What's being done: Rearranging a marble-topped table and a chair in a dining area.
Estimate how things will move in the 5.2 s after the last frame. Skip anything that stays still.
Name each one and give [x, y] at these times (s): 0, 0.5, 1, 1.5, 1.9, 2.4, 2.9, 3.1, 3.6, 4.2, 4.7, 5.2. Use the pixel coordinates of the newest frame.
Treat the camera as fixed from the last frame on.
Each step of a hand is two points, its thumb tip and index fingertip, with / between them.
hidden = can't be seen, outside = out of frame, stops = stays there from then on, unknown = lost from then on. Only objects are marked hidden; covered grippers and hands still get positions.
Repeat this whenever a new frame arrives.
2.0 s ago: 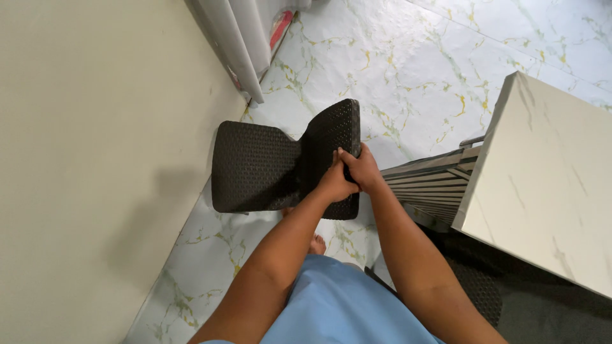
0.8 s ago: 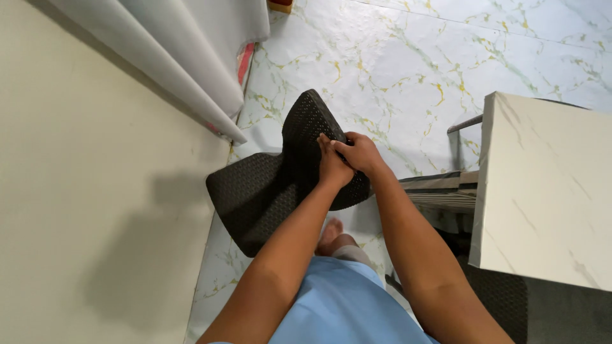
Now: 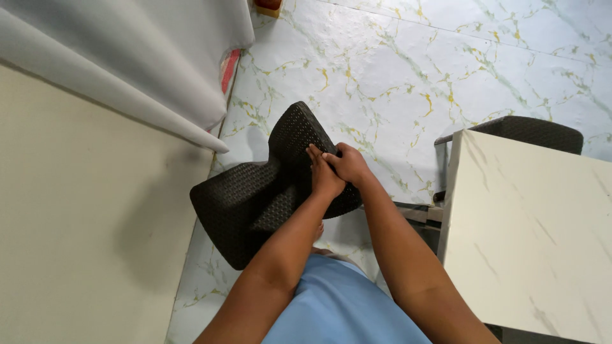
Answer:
dark brown woven plastic chair: [277, 186] [286, 175] [291, 157] [296, 115] [311, 90] [318, 69] [330, 63] [336, 63] [350, 61] [376, 57] [385, 50] [390, 55]
left hand: [346, 163]/[309, 144] [360, 165]/[323, 136] [368, 163]/[338, 126] [365, 135]/[346, 95] [368, 127]/[364, 84] [359, 111]/[369, 70] [370, 108]/[375, 68] [374, 109]/[381, 69] [384, 111]/[397, 74] [395, 113]/[414, 80] [368, 117]/[396, 87] [378, 129]/[402, 95]
right hand: [324, 156]/[337, 158] [338, 148]/[348, 154] [349, 138]/[354, 146] [352, 108]/[356, 120] [365, 94]/[366, 108] [368, 76]/[367, 87] [380, 66]/[378, 73] [387, 66]/[384, 70] [402, 76]/[399, 80] [423, 76]/[419, 82] [428, 78]/[424, 93] [407, 87]/[409, 98]

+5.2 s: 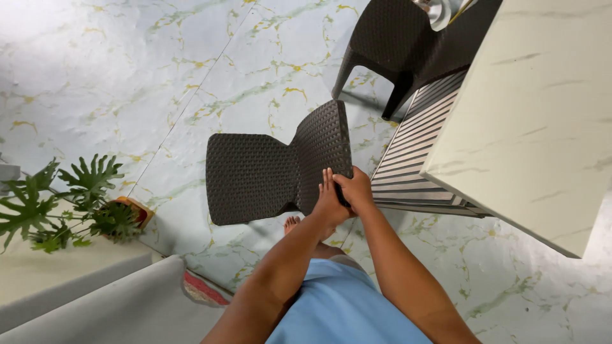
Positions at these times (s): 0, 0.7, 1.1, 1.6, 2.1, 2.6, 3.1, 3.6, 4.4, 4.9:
dark brown woven plastic chair: [289, 172] [308, 154] [317, 139] [348, 120] [357, 120] [359, 120] [367, 123] [374, 125] [374, 126] [361, 146]
left hand: [361, 211]/[329, 169] [374, 193]/[344, 148] [378, 187]/[361, 140] [383, 183]/[386, 135] [393, 186]/[398, 140] [372, 192]/[384, 147] [388, 184]/[402, 142] [416, 183]/[435, 171] [413, 179]/[416, 150] [355, 153]/[367, 133]
right hand: [336, 175]/[343, 172] [356, 154]/[358, 152] [367, 145]/[370, 145] [391, 139]/[395, 140] [402, 142]/[403, 145] [391, 159]/[399, 166] [401, 164]/[415, 169] [419, 177]/[428, 171] [405, 185]/[420, 179] [392, 181]/[396, 184]

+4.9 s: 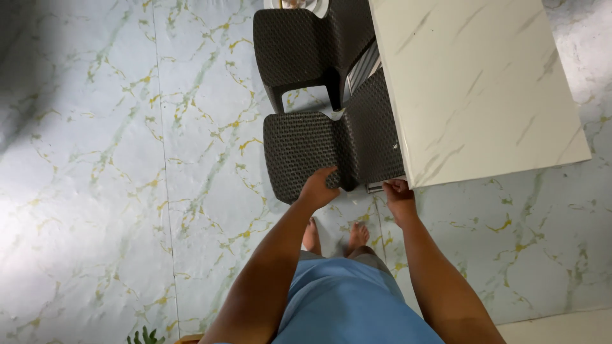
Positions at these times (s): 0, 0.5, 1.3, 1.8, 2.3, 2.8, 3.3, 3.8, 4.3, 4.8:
dark brown woven plastic chair: hidden hidden [508, 80] [508, 80] [508, 80] [508, 80] [508, 80] [508, 80] [508, 80] [486, 58]
left hand: [338, 191]/[335, 166] [328, 218]/[324, 192] [441, 275]/[441, 245] [498, 250]/[494, 222] [513, 205]/[505, 177] [542, 181]/[522, 154] [555, 169]/[525, 149] [546, 116]/[506, 112] [501, 86]/[462, 107] [453, 84]/[430, 94]
right hand: [384, 184]/[389, 182] [379, 209]/[379, 210] [487, 289]/[483, 287] [537, 270]/[528, 269] [561, 227]/[549, 228] [594, 186]/[580, 188] [610, 162]/[597, 166] [606, 111]/[594, 116] [562, 83]/[555, 90] [540, 51]/[530, 61]

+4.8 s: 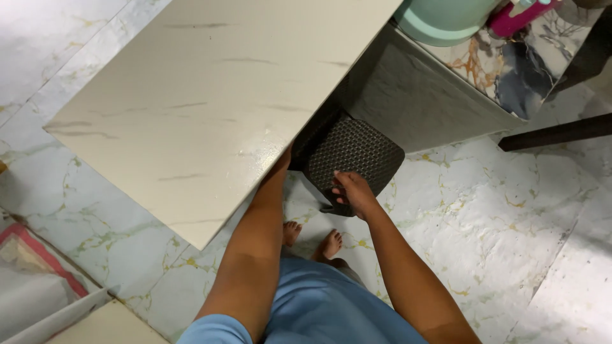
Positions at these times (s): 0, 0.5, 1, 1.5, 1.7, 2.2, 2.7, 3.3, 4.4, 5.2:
dark brown woven plastic chair: [339, 156] [338, 163] [374, 184] [392, 206] [391, 210] [378, 231] [364, 253] [352, 268] [320, 312] [324, 279]
left hand: [285, 144]/[271, 138] [282, 141]/[273, 135] [335, 197]/[320, 198] [366, 245]/[355, 235] [373, 266]/[367, 253] [318, 259]/[308, 236] [330, 244]/[324, 215] [310, 282]/[300, 263] outside/[245, 331] [284, 316]/[265, 312]
right hand: [337, 172]/[335, 178] [359, 183]/[356, 190] [345, 183]/[351, 169] [346, 212]/[364, 184] [350, 223]/[368, 197] [345, 257]/[357, 229] [348, 306]/[348, 270] [345, 339]/[344, 309] outside [362, 333]/[374, 338]

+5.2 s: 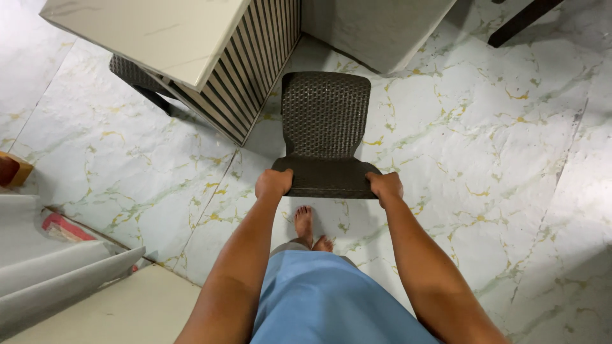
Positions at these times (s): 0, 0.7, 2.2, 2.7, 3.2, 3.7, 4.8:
dark brown woven plastic chair: [323, 143] [326, 143] [345, 215] [359, 224] [382, 238] [407, 250] [469, 265]
left hand: [289, 171]/[274, 179] [290, 175]/[275, 183] [338, 275]/[332, 285] [364, 284]/[362, 295] [403, 291]/[404, 301] [435, 295]/[437, 304] [508, 291]/[509, 295]
right hand: [367, 175]/[381, 183] [368, 170]/[383, 175] [413, 231]/[415, 219] [427, 226]/[429, 212] [450, 220]/[446, 204] [470, 223]/[482, 220] [526, 209]/[524, 207]

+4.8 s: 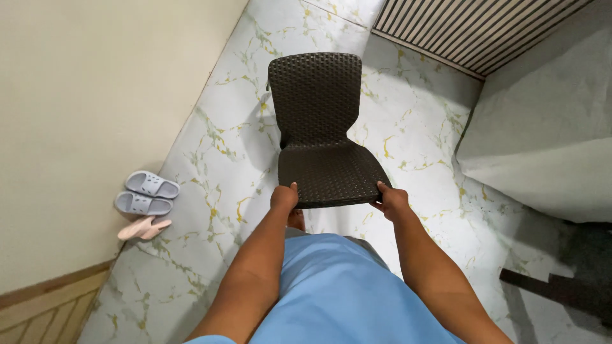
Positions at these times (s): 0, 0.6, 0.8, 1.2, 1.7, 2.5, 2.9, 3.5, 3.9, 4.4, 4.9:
dark brown woven plastic chair: [320, 137] [340, 175] [345, 188] [355, 206] [362, 230] [386, 264] [403, 276] [438, 298] [459, 311] [493, 330] outside
left hand: [295, 183]/[286, 195] [323, 226]/[307, 232] [332, 242]/[322, 253] [340, 260]/[332, 271] [350, 286]/[342, 296] [371, 319]/[361, 328] [385, 328]/[375, 338] outside outside outside outside
right hand: [379, 182]/[378, 188] [410, 211]/[409, 215] [416, 225]/[416, 229] [422, 247]/[424, 252] [431, 270]/[434, 274] [456, 306]/[458, 311] [473, 321]/[474, 326] outside outside outside outside

